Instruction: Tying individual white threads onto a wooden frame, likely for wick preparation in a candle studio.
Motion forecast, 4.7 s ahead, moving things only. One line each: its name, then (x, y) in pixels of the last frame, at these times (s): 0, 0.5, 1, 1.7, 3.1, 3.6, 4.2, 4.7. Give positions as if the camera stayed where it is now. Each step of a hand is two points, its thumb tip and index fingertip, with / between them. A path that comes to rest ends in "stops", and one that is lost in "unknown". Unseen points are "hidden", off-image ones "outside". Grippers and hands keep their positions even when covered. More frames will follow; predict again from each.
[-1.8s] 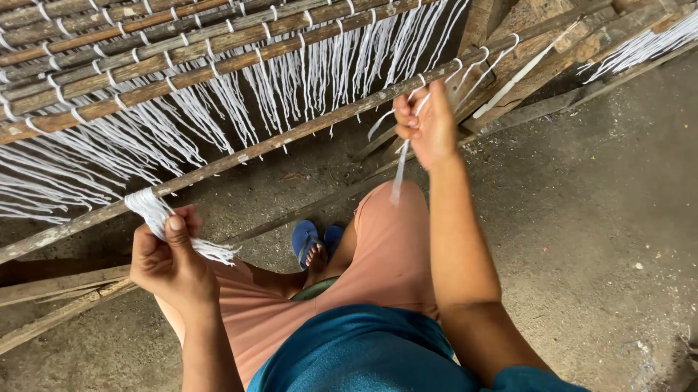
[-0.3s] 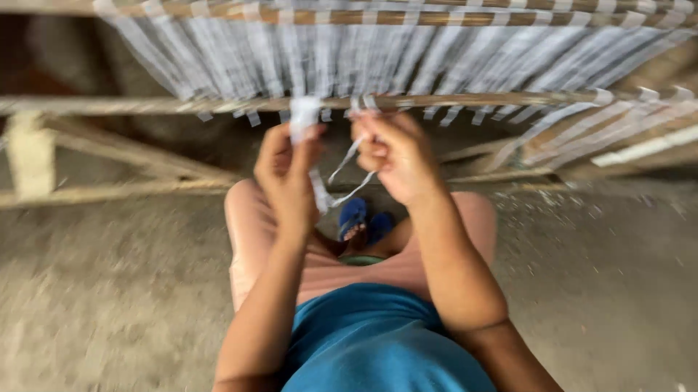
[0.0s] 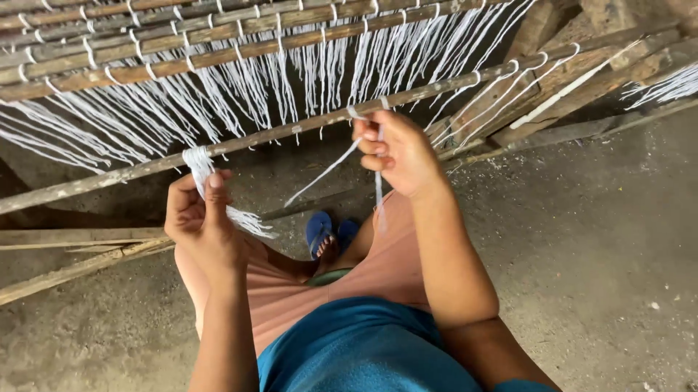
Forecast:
left hand: (213, 172)/(212, 174) (220, 171)/(217, 175) (215, 180)/(214, 174) (209, 181)/(218, 172) (205, 178)/(210, 176) (208, 182)/(211, 176) (204, 186)/(210, 170) (210, 186)/(218, 175)
right hand: (375, 111)/(362, 123) (426, 96)/(401, 114) (292, 209)/(293, 219) (215, 157)/(215, 150) (316, 176)/(312, 189) (220, 171)/(218, 157) (210, 167)/(209, 162) (213, 162)/(216, 159)

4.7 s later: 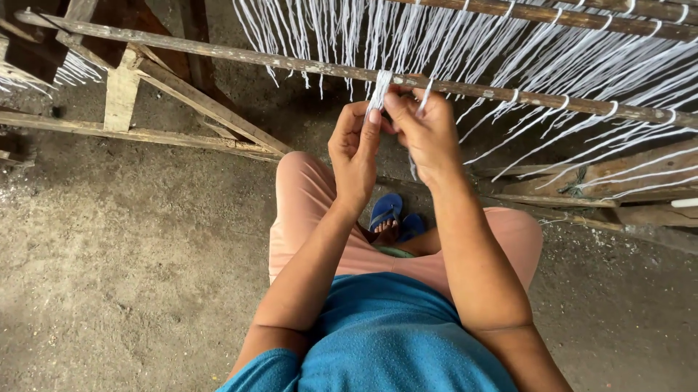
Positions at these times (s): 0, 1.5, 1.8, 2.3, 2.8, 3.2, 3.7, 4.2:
bundle of white threads: (378, 95) (345, 84) (349, 86) (299, 70) (280, 66) (286, 69) (287, 72) (296, 75)
left hand: (376, 113)/(385, 106) (339, 95)/(348, 97) (333, 105)/(342, 104) (275, 78)/(286, 75) (250, 76)/(264, 79) (265, 83)/(277, 85) (263, 91)/(274, 87) (266, 103)/(273, 102)
right hand: (385, 94)/(387, 93) (389, 147)/(380, 161) (361, 182)/(366, 198) (363, 92)/(356, 92) (340, 79)/(341, 75) (373, 76)/(346, 89) (341, 135)/(340, 147) (280, 94)/(279, 87)

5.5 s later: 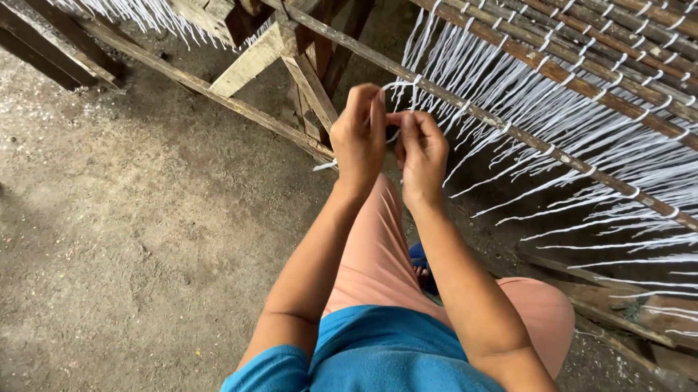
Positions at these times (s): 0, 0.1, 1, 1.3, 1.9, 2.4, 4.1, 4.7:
wooden rod: (474, 111) (474, 111) (474, 111) (474, 111) (518, 140) (551, 161) (528, 117) hidden
bundle of white threads: (397, 87) (398, 78) (389, 73) (381, 69) (373, 95) (373, 95) hidden hidden
left hand: (382, 98)/(382, 95) (377, 85)/(378, 87) (381, 81)/(383, 86) (374, 77)/(377, 83) (363, 71)/(368, 44) unknown
right hand: (404, 113)/(391, 117) (409, 114)/(398, 124) (428, 120)/(418, 126) (408, 125)/(400, 130) (496, 258)/(482, 225) outside unknown

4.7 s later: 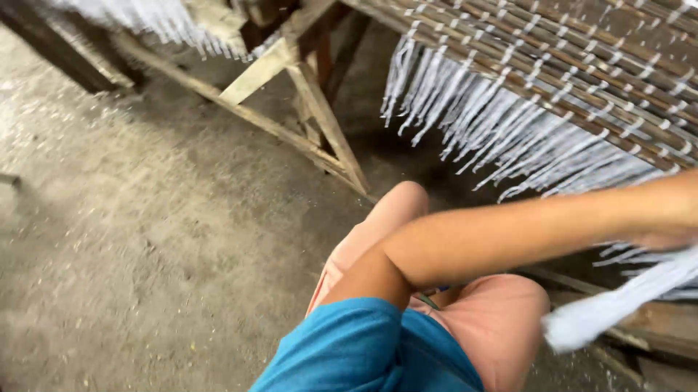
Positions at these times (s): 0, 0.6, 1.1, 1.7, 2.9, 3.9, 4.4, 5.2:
bundle of white threads: hidden (527, 174) (518, 187) (516, 180) (490, 172) (512, 176) (510, 179) (489, 164)

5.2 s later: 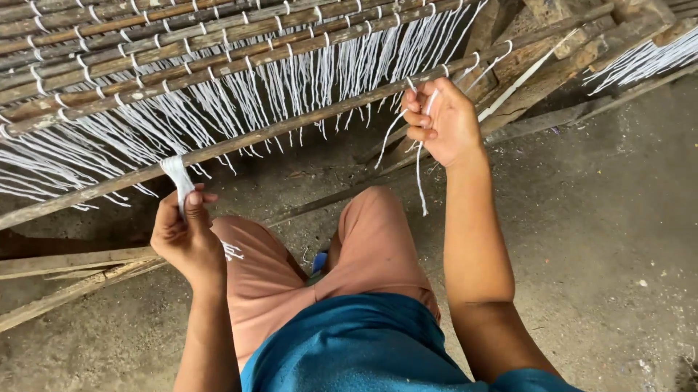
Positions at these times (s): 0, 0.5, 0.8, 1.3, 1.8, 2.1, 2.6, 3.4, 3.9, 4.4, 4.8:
bundle of white threads: (180, 180) (196, 171) (191, 176) (193, 176) (152, 183) (153, 186) (152, 191) (156, 191) (152, 194) (157, 188) (157, 188)
left hand: (192, 191)/(202, 192) (202, 185)/(211, 184) (195, 192)/(203, 190) (204, 195)/(212, 196) (166, 201)/(180, 198) (166, 207)/(178, 194) (168, 203)/(182, 188) (167, 206)/(170, 200) (164, 213)/(170, 205) (170, 207)/(176, 198) (165, 210)/(176, 200)
right hand: (430, 79)/(414, 96) (308, 192)/(309, 199) (206, 179)/(200, 171) (213, 165)/(216, 170) (229, 162)/(224, 153) (218, 156)/(202, 172) (368, 99)/(343, 125) (204, 186)/(193, 187) (186, 174)/(186, 177) (178, 173)/(177, 175) (177, 166)/(178, 164)

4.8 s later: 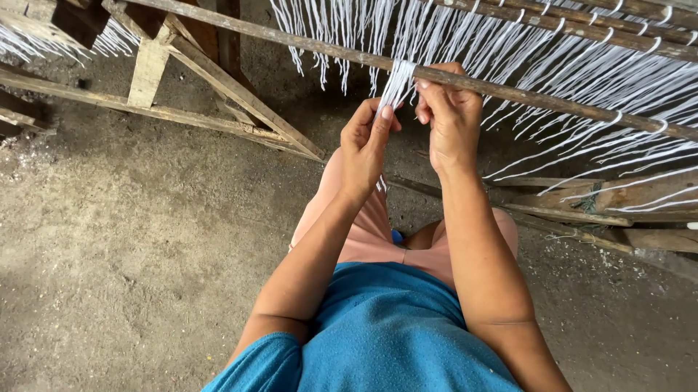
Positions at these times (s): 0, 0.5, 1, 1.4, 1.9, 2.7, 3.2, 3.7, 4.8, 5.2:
bundle of white threads: (396, 87) (394, 86) (373, 83) (374, 82) (377, 82) (371, 82) (373, 80) (372, 80) (319, 69) (323, 66)
left hand: (388, 108)/(398, 106) (392, 108)/(395, 103) (375, 97)/(376, 98) (375, 100)/(376, 102) (368, 105)/(375, 100) (362, 101)/(364, 97) (368, 101)/(372, 101) (362, 98)/(367, 94) (314, 92)/(322, 84) (321, 82)/(327, 81)
right hand: (422, 79)/(424, 78) (403, 97)/(408, 91) (517, 101)/(493, 110) (524, 113)/(478, 127) (396, 140)/(388, 148) (408, 82)/(408, 84) (474, 89)/(428, 94) (378, 193)/(381, 196) (338, 71)/(342, 63) (361, 68)/(338, 80)

